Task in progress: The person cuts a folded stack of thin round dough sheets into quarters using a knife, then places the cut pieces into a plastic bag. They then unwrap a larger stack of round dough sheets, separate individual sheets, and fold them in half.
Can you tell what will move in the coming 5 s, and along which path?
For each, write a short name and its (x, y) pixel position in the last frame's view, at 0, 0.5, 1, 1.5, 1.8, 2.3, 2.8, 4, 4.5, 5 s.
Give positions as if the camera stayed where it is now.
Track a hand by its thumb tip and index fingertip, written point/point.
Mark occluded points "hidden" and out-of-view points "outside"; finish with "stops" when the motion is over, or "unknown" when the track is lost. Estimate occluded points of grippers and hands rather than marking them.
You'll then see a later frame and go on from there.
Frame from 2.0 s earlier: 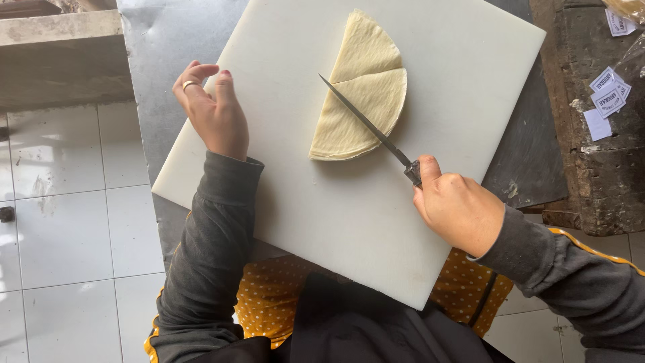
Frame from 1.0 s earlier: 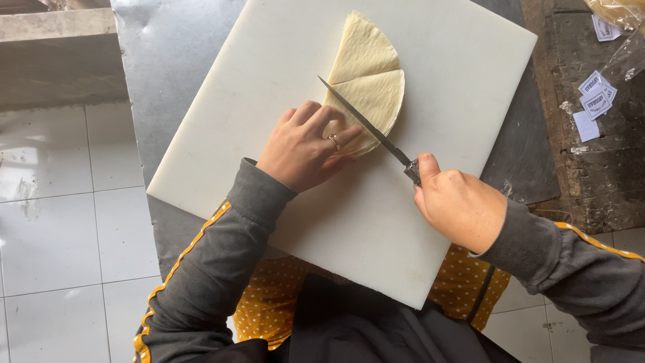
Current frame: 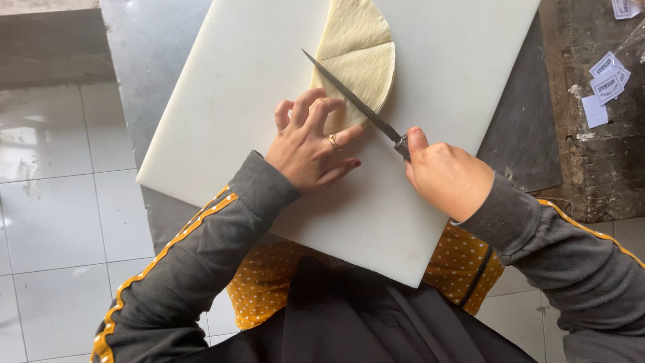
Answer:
knife with wooden handle: (397, 140) (397, 140) (378, 121) (420, 160) (402, 138) (499, 195) (475, 36) (466, 121) stops
stack of folded dough sheet wedges: (353, 63) (353, 63) (353, 63) (353, 63) (353, 63) (359, 68) (348, 61) (373, 103) (362, 111) (357, 107)
left hand: (352, 162)/(362, 129) (345, 104)/(315, 67) (345, 106)/(317, 68) (346, 100)/(318, 67) (346, 97)/(319, 63) (347, 93)/(309, 68) (337, 91)/(307, 76) (353, 93)/(332, 81) (348, 109)/(305, 83) (345, 109)/(304, 75)
right hand: (412, 161)/(421, 136) (415, 158)/(423, 138) (398, 142)/(405, 114) (439, 184)/(447, 167) (425, 159)/(431, 140) (529, 233)/(524, 207) (488, 44)/(499, 31) (467, 92)/(490, 53) (378, 68)/(330, 48) (373, 77)/(335, 53)

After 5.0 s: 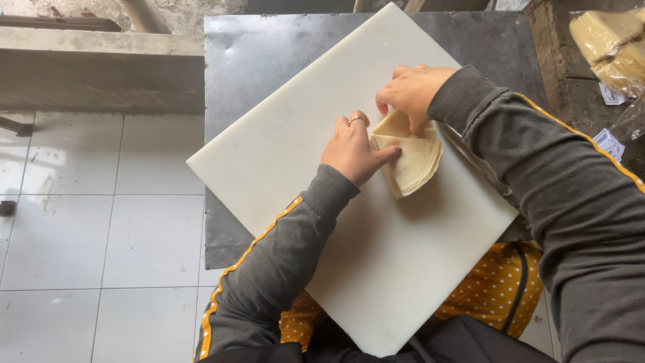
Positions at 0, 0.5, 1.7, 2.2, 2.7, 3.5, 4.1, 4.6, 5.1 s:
white cutting board: (375, 169) (375, 169) (375, 169) (375, 169) (375, 169) (375, 169) (375, 169) (375, 169) (393, 180)
clear plastic bag: hidden hidden outside outside outside (458, 309) (384, 319) (381, 289) (356, 232)
left hand: (398, 154)/(364, 125) (391, 147)/(360, 119) (363, 110)/(347, 105) (356, 102)/(341, 106) (348, 99)/(336, 100) (391, 285)/(392, 265) (415, 288)/(440, 251) (389, 277)/(397, 258) (321, 245)/(314, 225)
right hand: (420, 132)/(389, 111) (455, 121)/(445, 99) outside outside unknown

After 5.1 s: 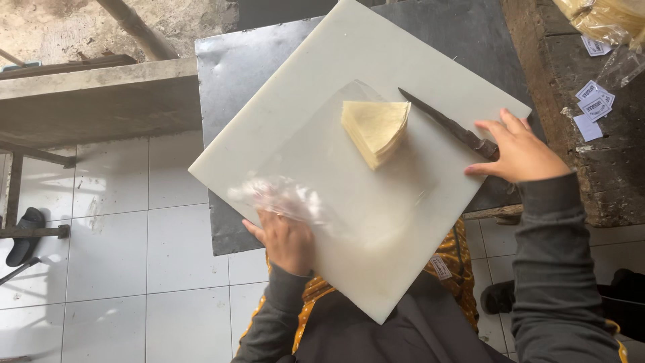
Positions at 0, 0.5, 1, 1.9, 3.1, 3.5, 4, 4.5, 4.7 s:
knife with wooden handle: (470, 139) (492, 110) (506, 127) (483, 111) stops
white cutting board: (361, 147) (359, 133) (357, 164) (365, 154) stops
stack of folded dough sheet wedges: (376, 129) (376, 129) (376, 129) (376, 129) (376, 129) (376, 129) (376, 129) (381, 161) (382, 162)
clear plastic bag: (317, 192) (298, 165) (140, 190) (355, 232) (326, 175) (258, 130) (239, 161) (223, 146) (219, 143)
left hand: (299, 214)/(290, 196) (280, 182)/(274, 154) (202, 185)/(195, 167) (328, 240)/(321, 239) (286, 173)/(290, 158) (334, 212)/(339, 201) (304, 191)/(308, 189) (307, 189)/(307, 180) (312, 189)/(310, 183)
right hand: (470, 169)/(483, 123) (489, 130)/(511, 115) (501, 145)/(523, 138) (387, 198)/(390, 188) (324, 195)/(311, 184) (247, 170)/(228, 103) (334, 185)/(325, 190) (373, 156)/(354, 167) (369, 154)/(353, 163)

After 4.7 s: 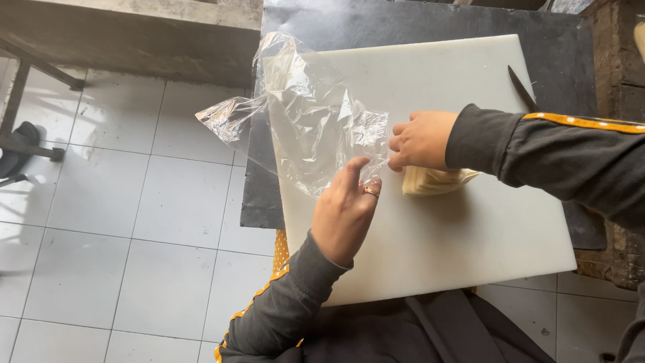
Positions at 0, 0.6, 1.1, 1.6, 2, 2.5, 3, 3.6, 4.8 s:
stack of folded dough sheet wedges: (433, 175) (429, 173) (436, 188) (474, 230) (458, 217) (443, 210) (450, 137) (422, 129) (463, 122)
clear plastic bag: (302, 119) (299, 111) (298, 113) (319, 134) (346, 156) (392, 169) (439, 165) (435, 171) (455, 160)
left hand: (370, 189)/(370, 182) (369, 186)/(367, 180) (369, 187)/(365, 183) (374, 197)/(388, 168) (399, 230)/(422, 185) (460, 236)/(505, 204) (486, 296)/(524, 273) (470, 299)/(508, 282) (465, 267)/(509, 240)
right hand: (425, 165)/(405, 169) (426, 164)/(409, 157) (458, 184)/(422, 166) (450, 234)/(435, 205) (458, 215)/(425, 186) (420, 211)/(441, 168) (438, 128)/(423, 114) (419, 122)/(419, 93) (427, 148)/(482, 101)

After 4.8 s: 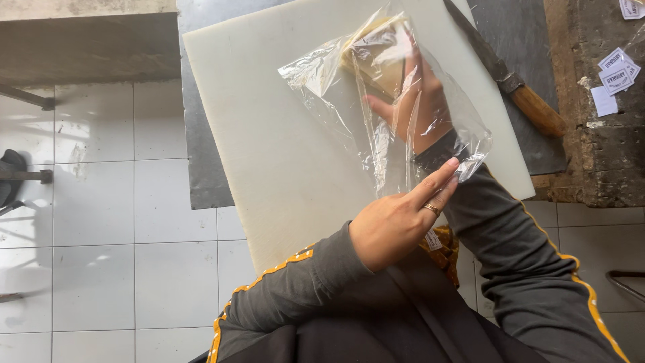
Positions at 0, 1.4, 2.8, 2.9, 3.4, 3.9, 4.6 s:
stack of folded dough sheet wedges: (380, 56) (387, 51) (385, 51) (381, 51) (376, 48) (372, 47) (466, 150)
clear plastic bag: (391, 103) (410, 112) (395, 91) (390, 91) (395, 90) (381, 79) (489, 137)
left hand: (418, 211)/(454, 175) (407, 155)/(390, 102) (383, 129)/(373, 101) (381, 122)/(369, 106) (384, 55)/(344, 32) (376, 47)/(359, 56) (504, 165)/(502, 148)
right hand: (369, 97)/(409, 32) (386, 72)/(388, 26) (389, 81)/(374, 45) (391, 84)/(379, 45) (387, 86)/(389, 41) (402, 90)/(426, 32) (522, 178)/(536, 129)

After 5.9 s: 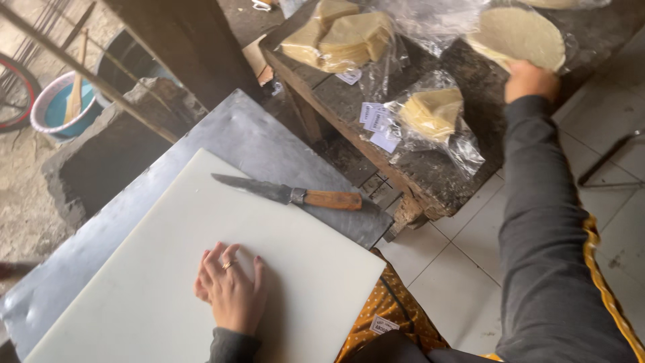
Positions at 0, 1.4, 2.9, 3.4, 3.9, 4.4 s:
plastic-wrapped stack of round dough sheets: (518, 40) (509, 89) (67, 336) hidden outside outside
left hand: (256, 260)/(234, 246) (246, 258)/(227, 243) (289, 247)/(218, 195) (112, 313)/(117, 297) outside (53, 352)/(63, 338)
right hand: (512, 62)/(514, 62) (483, 134)/(485, 107) (264, 210)/(264, 199) outside/(99, 284) (217, 246)/(222, 183) (270, 245)/(277, 239)

